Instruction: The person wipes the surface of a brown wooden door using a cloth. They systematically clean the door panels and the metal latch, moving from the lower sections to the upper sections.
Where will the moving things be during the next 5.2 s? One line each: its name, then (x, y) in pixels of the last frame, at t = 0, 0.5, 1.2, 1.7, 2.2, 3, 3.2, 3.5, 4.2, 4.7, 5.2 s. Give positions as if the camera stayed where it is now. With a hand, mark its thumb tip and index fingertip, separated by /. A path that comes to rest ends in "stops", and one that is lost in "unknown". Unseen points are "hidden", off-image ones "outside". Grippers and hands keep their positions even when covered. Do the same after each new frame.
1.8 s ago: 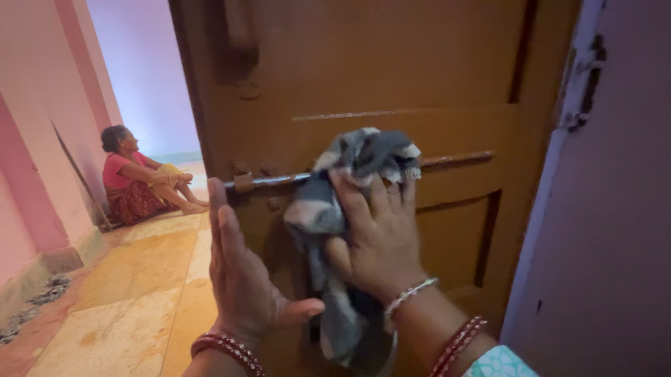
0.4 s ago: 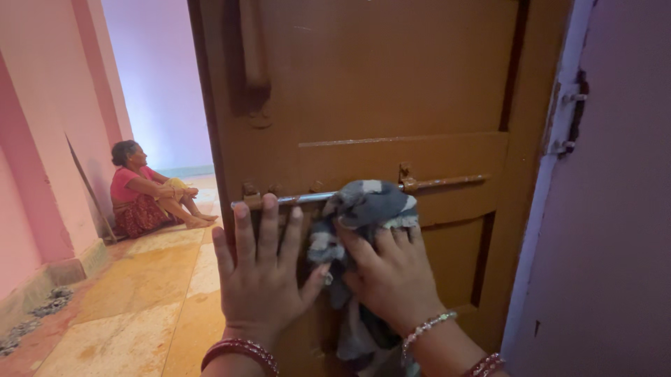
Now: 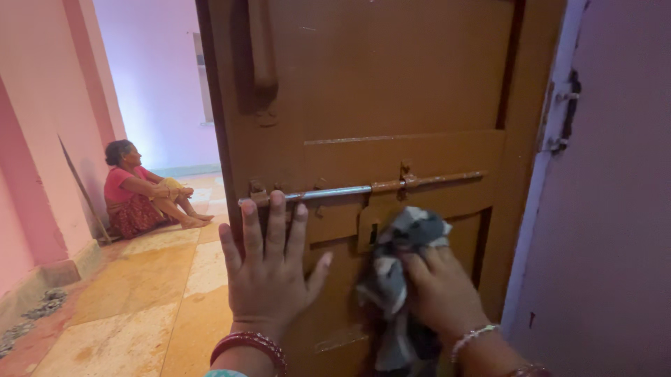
grey and white striped cloth: (398, 267) (398, 202) (437, 228) (306, 184) (401, 186) (476, 200) (438, 194) (381, 223) (501, 207) (352, 223) (311, 266)
left hand: (327, 253)/(297, 204) (318, 254)/(297, 206) (316, 252)/(288, 216) (305, 248)/(253, 208) (310, 252)/(267, 209) (314, 252)/(274, 208) (315, 253)/(274, 209) (309, 252)/(271, 208) (310, 251)/(269, 208) (294, 261)/(240, 212) (297, 302)/(244, 211)
right hand: (407, 278)/(399, 246) (355, 237)/(364, 185) (416, 248)/(447, 202) (292, 219)/(265, 180) (388, 207)/(382, 177) (460, 201)/(478, 169) (397, 213)/(410, 180) (352, 261)/(336, 231) (491, 207)/(534, 171) (338, 239)/(413, 154) (281, 312)/(279, 255)

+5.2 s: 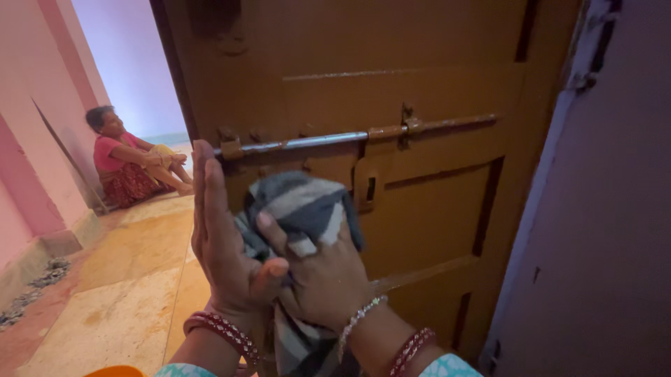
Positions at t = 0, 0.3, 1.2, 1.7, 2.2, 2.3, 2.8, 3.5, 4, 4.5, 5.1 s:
grey and white striped cloth: (299, 225) (315, 260) (457, 270) (328, 313) (456, 229) (465, 204) (406, 218) (264, 75) (426, 113) (460, 127) (295, 117)
left hand: (276, 265)/(210, 162) (318, 266)/(264, 170) (299, 213)/(263, 157) (307, 214)/(263, 157) (301, 215)/(264, 164) (303, 216)/(264, 165) (303, 218)/(265, 168) (308, 236)/(235, 184) (304, 229)/(240, 182) (320, 238)/(237, 183) (293, 224)/(222, 164)
right hand: (268, 276)/(261, 214) (284, 305)/(284, 249) (453, 293)/(458, 255) (341, 353)/(332, 299) (451, 248)/(466, 202) (461, 223)/(476, 173) (413, 216)/(445, 187) (247, 131)/(208, 17) (431, 109)/(445, 47) (466, 77)/(475, 41) (299, 103)/(293, 50)

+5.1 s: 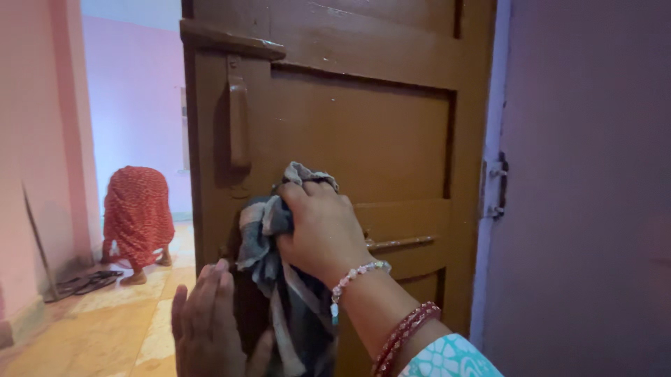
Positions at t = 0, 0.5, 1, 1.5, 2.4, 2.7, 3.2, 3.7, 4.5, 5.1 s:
grey and white striped cloth: (281, 241) (282, 231) (287, 164) (275, 132) (200, 99) (201, 105) (234, 173) (283, 216) (459, 231) (324, 231)
left hand: (271, 327)/(221, 276) (239, 187)/(199, 139) (266, 195)/(207, 144) (254, 207)/(171, 146) (245, 216)/(152, 156) (234, 219)/(148, 167) (281, 268)/(227, 196) (284, 259)/(246, 209) (277, 245)/(255, 176) (301, 279)/(259, 174)
right hand: (285, 231)/(284, 195) (299, 239)/(281, 197) (287, 120)/(284, 77) (265, 140)/(267, 95) (189, 103)/(157, 26) (194, 127)/(169, 88) (214, 229)/(193, 185) (281, 254)/(263, 212) (466, 204)/(470, 174) (324, 198)/(330, 153)

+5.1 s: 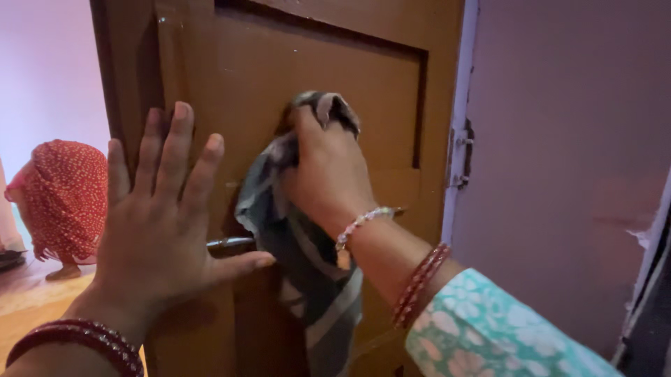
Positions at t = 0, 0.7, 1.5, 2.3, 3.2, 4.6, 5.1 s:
grey and white striped cloth: (294, 204) (260, 209) (279, 78) (398, 177) (361, 159) (324, 155) (304, 137)
brown wooden door: (273, 105) (273, 105) (273, 105) (273, 105) (273, 105) (266, 176) (242, 155)
left hand: (271, 259)/(213, 134) (245, 223)/(212, 158) (266, 242)/(182, 123) (269, 243)/(203, 133) (268, 240)/(202, 129) (186, 80)/(142, 65) (176, 88)/(152, 80)
right hand: (292, 166)/(298, 114) (236, 287)/(255, 136) (243, 122)/(270, 44) (394, 160)/(420, 121) (340, 173)/(367, 122) (299, 192)/(324, 129) (292, 197)/(303, 132)

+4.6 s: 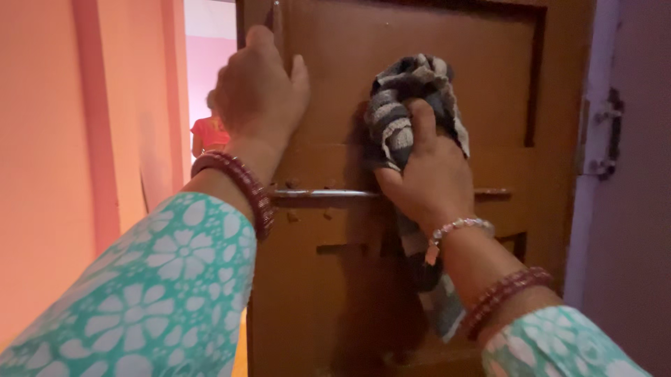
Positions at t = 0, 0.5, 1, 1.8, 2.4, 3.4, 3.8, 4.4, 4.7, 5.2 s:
grey and white striped cloth: (411, 126) (390, 107) outside outside outside (545, 6) outside (452, 70) (576, 19) outside
brown wooden door: (356, 152) (334, 132) (325, 28) outside stops
left hand: (296, 65)/(267, 57) (287, 68)/(270, 60) (256, 144)/(241, 138) outside outside outside outside outside outside outside
right hand: (384, 163)/(412, 101) (377, 166)/(389, 101) (363, 29)/outside (403, 18)/outside (303, 3)/outside (515, 39)/outside (448, 9)/outside (438, 58)/(479, 73) outside outside

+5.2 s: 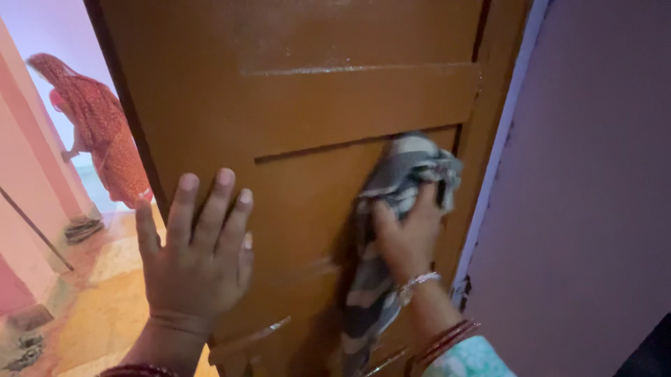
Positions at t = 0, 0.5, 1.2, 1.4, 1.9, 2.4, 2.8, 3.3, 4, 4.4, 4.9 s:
grey and white striped cloth: (396, 199) (424, 166) (305, 202) (306, 236) (354, 320) (409, 285) (389, 307) (323, 302) (306, 293) (338, 271) (315, 276)
right hand: (380, 202)/(424, 173) (398, 169)/(421, 148) (282, 258)/(280, 224) (297, 293)/(297, 269) (354, 310)/(360, 277) (426, 233)/(429, 205) (395, 238)/(405, 238) (327, 250)/(334, 241) (305, 320)/(291, 310) (338, 273)/(337, 248) (316, 301)/(295, 274)

